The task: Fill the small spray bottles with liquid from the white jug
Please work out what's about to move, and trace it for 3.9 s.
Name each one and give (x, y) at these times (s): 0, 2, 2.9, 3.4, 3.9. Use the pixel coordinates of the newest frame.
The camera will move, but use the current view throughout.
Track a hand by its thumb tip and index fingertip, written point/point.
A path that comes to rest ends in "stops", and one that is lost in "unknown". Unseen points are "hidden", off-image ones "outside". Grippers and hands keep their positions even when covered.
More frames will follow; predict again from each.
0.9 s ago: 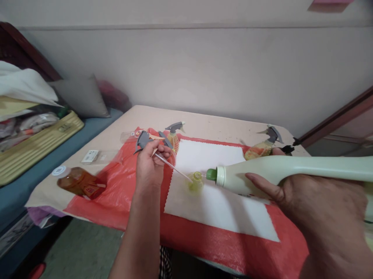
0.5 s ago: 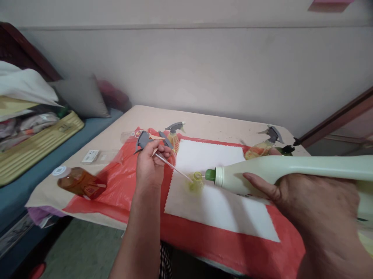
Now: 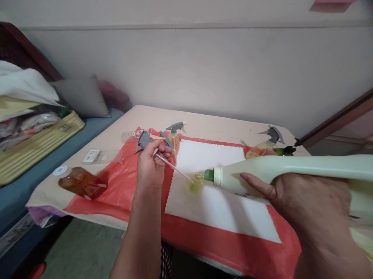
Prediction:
white jug with green spout: (280, 171) (245, 161) (236, 157) stops
grey spray head with dip tube: (149, 146) (151, 145) (163, 146) (171, 145) (170, 146)
left hand: (158, 140)/(161, 148) (161, 140)/(162, 148) (173, 140)/(175, 147) (178, 137)/(184, 148) (162, 134)/(181, 146)
right hand: (245, 172)/(284, 186) (278, 158)/(260, 152) (248, 167)/(250, 165) (234, 168)/(233, 166) (231, 173)/(226, 169)

